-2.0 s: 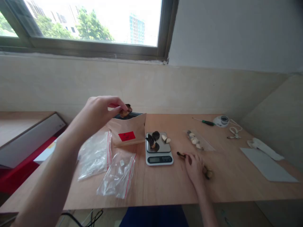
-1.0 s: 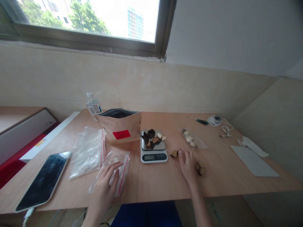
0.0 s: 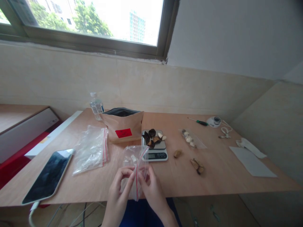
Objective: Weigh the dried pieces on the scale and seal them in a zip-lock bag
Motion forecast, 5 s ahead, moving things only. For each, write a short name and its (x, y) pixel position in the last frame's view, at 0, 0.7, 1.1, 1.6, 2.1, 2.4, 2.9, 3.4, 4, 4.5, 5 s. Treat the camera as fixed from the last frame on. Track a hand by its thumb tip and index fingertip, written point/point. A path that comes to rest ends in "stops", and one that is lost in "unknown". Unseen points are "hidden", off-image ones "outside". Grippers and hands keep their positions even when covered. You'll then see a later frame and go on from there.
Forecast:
clear zip-lock bag with red strip: (134, 167) (125, 171) (128, 169) (127, 170) (123, 171) (128, 170) (126, 175) (129, 177) (128, 177) (131, 179) (117, 177)
pale cream dried peel piece: (162, 136) (162, 136) (176, 141) stops
tan dried peel piece: (178, 154) (178, 154) (178, 154) (176, 145) (162, 144) stops
left hand: (133, 176)/(133, 177) (113, 175)/(111, 175) (119, 173)/(117, 173) (117, 173)/(115, 174) (114, 175)/(111, 175) (117, 172)/(115, 176) (114, 174)/(116, 182) (118, 174)/(120, 180) (117, 175)/(120, 183) (118, 178)/(121, 186) (111, 139)/(105, 138)
right hand: (139, 173)/(138, 169) (164, 139)/(162, 135) (176, 148)/(178, 141) (172, 147)/(177, 143) (163, 144)/(167, 140) (177, 154)/(178, 150) (180, 156)/(178, 154) (179, 156)/(177, 152) (171, 154)/(169, 148) (171, 154)/(169, 148) (171, 155)/(168, 151)

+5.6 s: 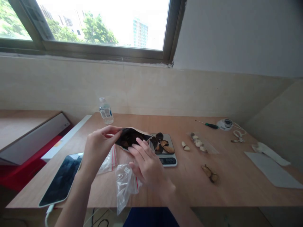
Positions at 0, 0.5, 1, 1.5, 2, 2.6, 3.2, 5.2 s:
brown paper pouch with red label: (133, 139) (137, 142) (137, 141) (131, 128) stops
pale cream dried peel piece: (186, 147) (186, 147) (186, 147) (186, 147) (186, 147) (186, 147) hidden (192, 144)
light tan dried peel piece: hidden hidden hidden (168, 154) (164, 151) (162, 139) (182, 139) hidden
left hand: (122, 132)/(122, 131) (126, 146)/(127, 144) (126, 144)/(126, 141) (111, 112)/(114, 111) (158, 155)/(161, 148) (165, 156)/(169, 151) (176, 154)/(173, 144) unknown

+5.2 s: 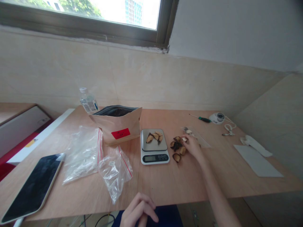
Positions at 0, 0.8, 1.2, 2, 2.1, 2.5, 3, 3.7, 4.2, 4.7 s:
clear zip-lock bag with red strip: (116, 172) (116, 172) (116, 165) (118, 167) stops
pale cream dried peel piece: (185, 139) (156, 144) (156, 144) (156, 144) (156, 144) (156, 146) (170, 150) (192, 158) stops
curled brown dried peel piece: (177, 158) (177, 158) (177, 158) (177, 158) (177, 158) (177, 158) (177, 158) (152, 145) stops
right hand: (184, 140)/(181, 138) (178, 149)/(174, 145) (185, 154)/(184, 146) (181, 154)/(179, 148) (172, 153)/(170, 146) (159, 149)/(154, 146) (183, 157)/(181, 154) (158, 143)/(154, 142) (173, 148)/(171, 146) (175, 142)/(173, 142)

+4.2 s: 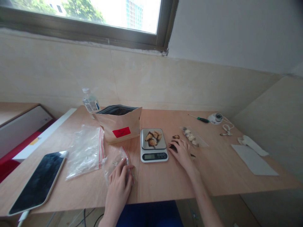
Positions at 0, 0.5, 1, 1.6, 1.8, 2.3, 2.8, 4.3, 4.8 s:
dark dried peel piece: (172, 143) (170, 142) (171, 142) (169, 138) (159, 145) (158, 143) (158, 143) (158, 143) (181, 141)
left hand: (128, 173)/(132, 168) (129, 173)/(132, 169) (128, 173)/(132, 169) (129, 173)/(132, 169) (129, 173)/(132, 169) (128, 173)/(132, 169) (127, 171)/(129, 171) (123, 177)/(126, 173) (124, 177)/(127, 172)
right hand: (171, 146)/(170, 145) (174, 140)/(172, 141) (173, 139)/(169, 137) (172, 137)/(171, 138) (165, 143)/(162, 145) (173, 154)/(168, 150) (164, 165)/(158, 165) (160, 145)/(156, 141) (181, 142)/(179, 140)

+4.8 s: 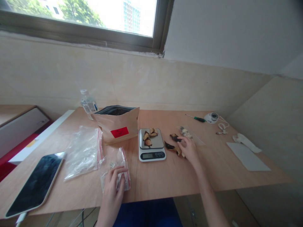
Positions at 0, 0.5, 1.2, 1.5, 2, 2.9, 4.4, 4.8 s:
brown dried peel piece: (178, 151) hidden hidden hidden hidden hidden (155, 141) (153, 143)
right hand: (178, 141)/(177, 139) (171, 147)/(168, 143) (170, 150)/(165, 145) (172, 155)/(167, 152) (173, 155)/(168, 153) (173, 155)/(168, 154) (161, 139)/(160, 135) (178, 157)/(174, 154)

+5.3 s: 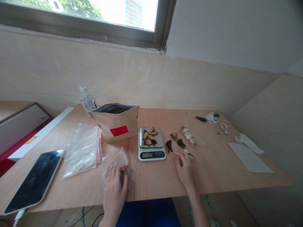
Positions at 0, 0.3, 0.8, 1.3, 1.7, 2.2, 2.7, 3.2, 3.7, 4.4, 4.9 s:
clear zip-lock bag with red strip: (116, 166) (116, 166) (117, 166) (116, 166) (116, 165) (116, 165) (116, 166) (117, 167) (117, 168) (123, 166) (125, 163)
brown dried peel piece: (153, 143) (153, 143) (153, 143) (156, 142) (176, 146) (173, 148) stops
small brown dried peel piece: (174, 136) (174, 136) (174, 136) (174, 136) (174, 136) (175, 134) (155, 140) stops
left hand: (126, 173)/(127, 170) (126, 172)/(127, 170) (126, 172)/(128, 170) (126, 173)/(127, 170) (126, 173)/(127, 170) (126, 173)/(127, 170) (126, 173)/(127, 170) (126, 173)/(127, 171) (126, 173)/(127, 171) (128, 171)/(130, 168) (116, 171)/(119, 161)
right hand: (178, 158)/(173, 154) (178, 157)/(173, 154) (167, 151)/(162, 146) (156, 143)/(153, 138) (176, 144)/(174, 141) (172, 134)/(173, 132) (164, 144)/(163, 138) (175, 155)/(171, 153) (175, 156)/(171, 154) (149, 170)/(145, 165) (152, 157)/(152, 154)

